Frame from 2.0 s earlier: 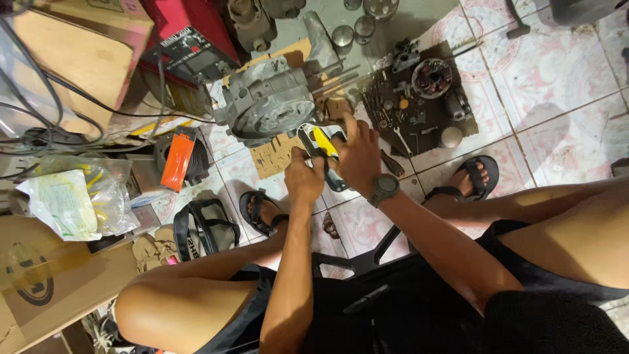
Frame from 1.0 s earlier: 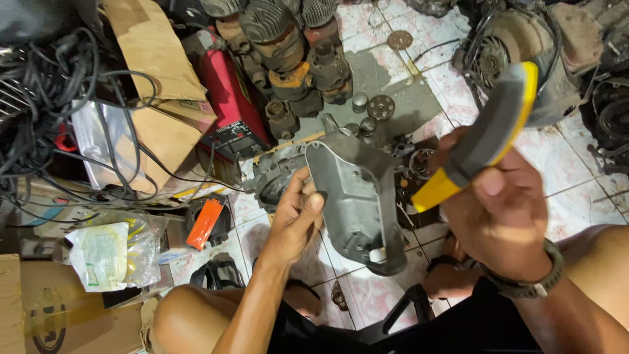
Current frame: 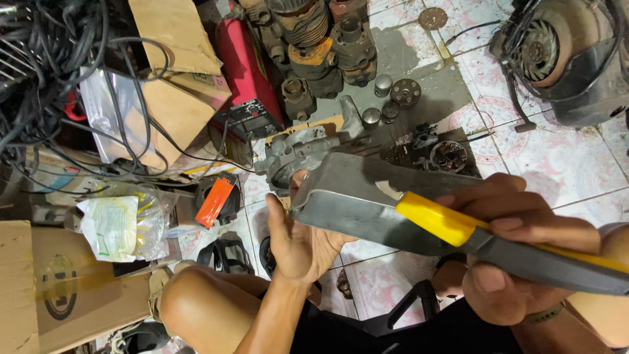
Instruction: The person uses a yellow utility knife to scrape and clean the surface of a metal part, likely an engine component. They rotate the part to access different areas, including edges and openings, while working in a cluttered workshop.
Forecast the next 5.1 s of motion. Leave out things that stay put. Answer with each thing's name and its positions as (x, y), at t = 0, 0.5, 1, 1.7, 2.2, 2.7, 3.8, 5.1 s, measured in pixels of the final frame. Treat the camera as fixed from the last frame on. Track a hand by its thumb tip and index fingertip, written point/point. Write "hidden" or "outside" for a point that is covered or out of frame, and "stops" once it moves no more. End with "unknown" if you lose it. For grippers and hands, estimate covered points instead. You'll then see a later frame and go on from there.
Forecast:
yellow and grey utility knife: (496, 246) (394, 269) (356, 248) (345, 267) (340, 272) (342, 272) (343, 254) (331, 233)
grey metal engine housing: (388, 204) (383, 194) (378, 192) (380, 190) (381, 191) (381, 191) (373, 184) (358, 178)
left hand: (271, 201)/(310, 182) (283, 206)/(325, 186) (283, 212)/(324, 184) (280, 224)/(337, 204) (280, 226)/(341, 212) (279, 227)/(342, 214) (285, 219)/(330, 199) (290, 207)/(315, 187)
right hand: (493, 274)/(519, 233) (371, 286)/(382, 250) (347, 259)/(351, 236) (335, 272)/(342, 251) (326, 284)/(337, 256) (331, 276)/(338, 255) (333, 260)/(341, 246) (329, 240)/(331, 225)

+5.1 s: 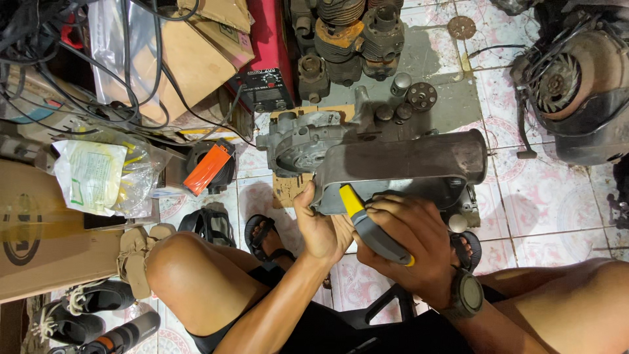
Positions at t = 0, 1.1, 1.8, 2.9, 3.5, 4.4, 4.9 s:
left hand: (311, 190)/(341, 174) (311, 189)/(336, 178) (310, 190)/(332, 177) (308, 194)/(319, 178) (309, 195)/(319, 176) (308, 197)/(320, 182) (307, 196)/(326, 182)

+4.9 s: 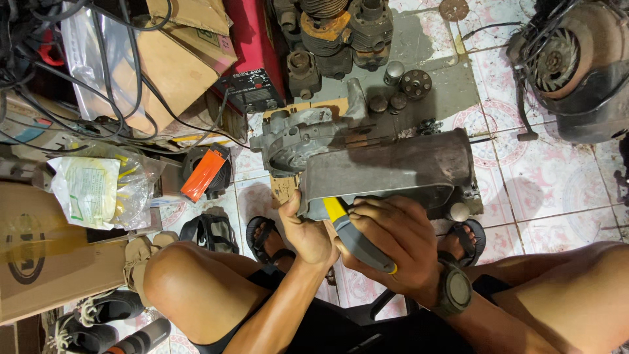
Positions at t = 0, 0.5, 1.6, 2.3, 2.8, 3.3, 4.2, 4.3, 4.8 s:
yellow and grey utility knife: (352, 238) (354, 237) (362, 234) (414, 228) (482, 261) (563, 184) (392, 231) (379, 231) (397, 209)
grey metal engine housing: (383, 177) (382, 175) (384, 169) (376, 167) (383, 200) (397, 277) (354, 297) (357, 299) (346, 292)
left hand: (295, 201)/(314, 185) (294, 200)/(312, 192) (290, 196)/(330, 178) (294, 195)/(327, 167) (303, 218)/(279, 154) (313, 252)/(318, 169) (292, 273)/(298, 195) (293, 275)/(298, 195) (284, 273)/(284, 192)
right hand: (342, 242)/(355, 230) (344, 251)/(351, 228) (350, 257)/(364, 228) (395, 241)/(411, 214) (478, 281)/(473, 241) (553, 202)/(569, 172) (372, 238)/(362, 226) (368, 236)/(344, 217) (374, 218)/(354, 213)

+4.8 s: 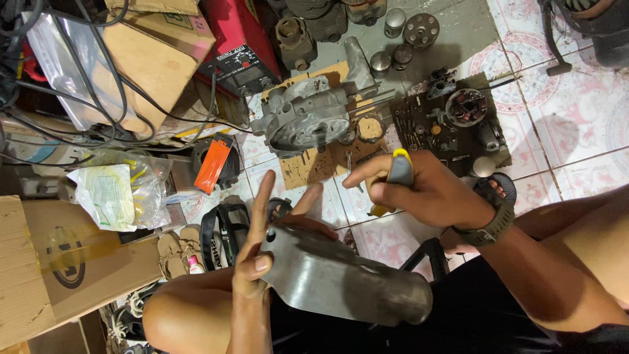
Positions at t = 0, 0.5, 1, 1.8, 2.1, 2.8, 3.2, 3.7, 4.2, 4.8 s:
yellow and grey utility knife: (395, 179) (534, 154) (561, 161) (603, 160) (565, 150) (448, 187) (428, 183) (436, 187) (467, 198) (505, 242)
grey metal engine housing: (344, 276) (313, 208) (349, 190) (385, 177) (382, 170) (383, 172) (383, 171) (384, 174) (378, 174) (383, 190)
left hand: (271, 266)/(269, 177) (249, 214)/(238, 158) (291, 197)/(281, 149) (282, 188)/(335, 175) (283, 189)/(326, 168) (301, 193)/(330, 170) (304, 196)/(327, 172) (303, 196)/(326, 168) (297, 198)/(326, 170) (288, 201)/(329, 182)
right hand: (369, 193)/(348, 190) (548, 131)/(531, 129) (586, 143)/(576, 144) (584, 179)/(606, 145) (548, 166)/(553, 131) (422, 188)/(432, 183) (409, 182)/(420, 176) (416, 187)/(424, 183) (439, 206)/(445, 189) (463, 239)/(481, 218)

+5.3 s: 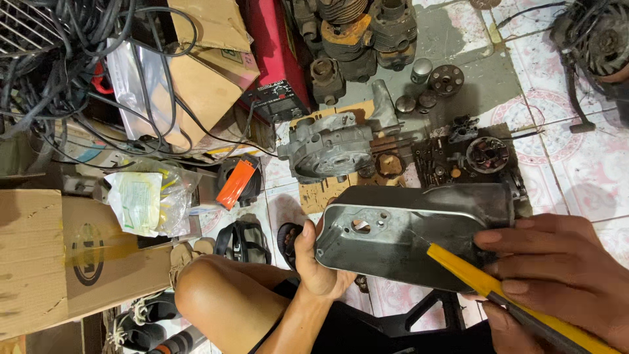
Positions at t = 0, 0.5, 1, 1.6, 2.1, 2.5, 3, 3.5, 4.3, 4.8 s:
yellow and grey utility knife: (511, 305) (507, 295) (502, 295) (389, 263) (386, 248) (375, 239) stops
grey metal engine housing: (413, 236) (422, 239) (420, 238) (411, 219) stops
left hand: (308, 228)/(353, 204) (302, 233)/(340, 197) (305, 233)/(332, 194) (312, 225)/(340, 197) (319, 208)/(365, 199) (323, 208)/(358, 199) (320, 212)/(353, 200) stops
right hand: (486, 311)/(509, 292) (523, 308)/(539, 286) (500, 335)/(523, 305) (379, 268)/(385, 266) (386, 262)/(383, 243) (381, 255)/(379, 240) (379, 258)/(376, 245) stops

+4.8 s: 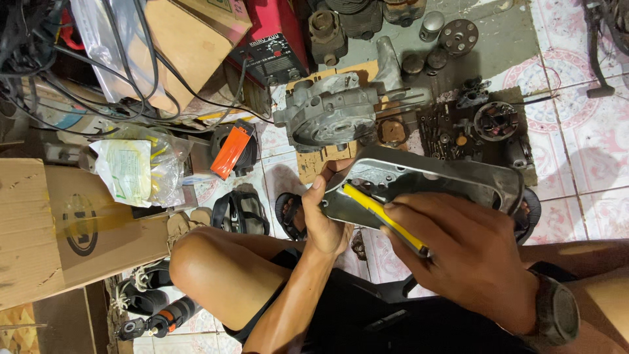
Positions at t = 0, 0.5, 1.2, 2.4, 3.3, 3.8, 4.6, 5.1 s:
yellow and grey utility knife: (383, 217) (384, 217) (388, 217) (397, 210) (397, 210) (398, 210) stops
grey metal engine housing: (421, 195) (421, 194) (423, 194) (419, 202) (409, 224) stops
left hand: (319, 184)/(353, 169) (319, 184)/(353, 169) (322, 182)/(354, 170) (334, 183)/(361, 174) (343, 182)/(370, 182) stops
right hand: (388, 233)/(388, 221) (385, 233)/(389, 218) (386, 230)/(393, 216) (393, 228)/(403, 207) (403, 231)/(403, 204) (409, 229)/(404, 203) (457, 226)/(401, 210) (461, 227)/(401, 211)

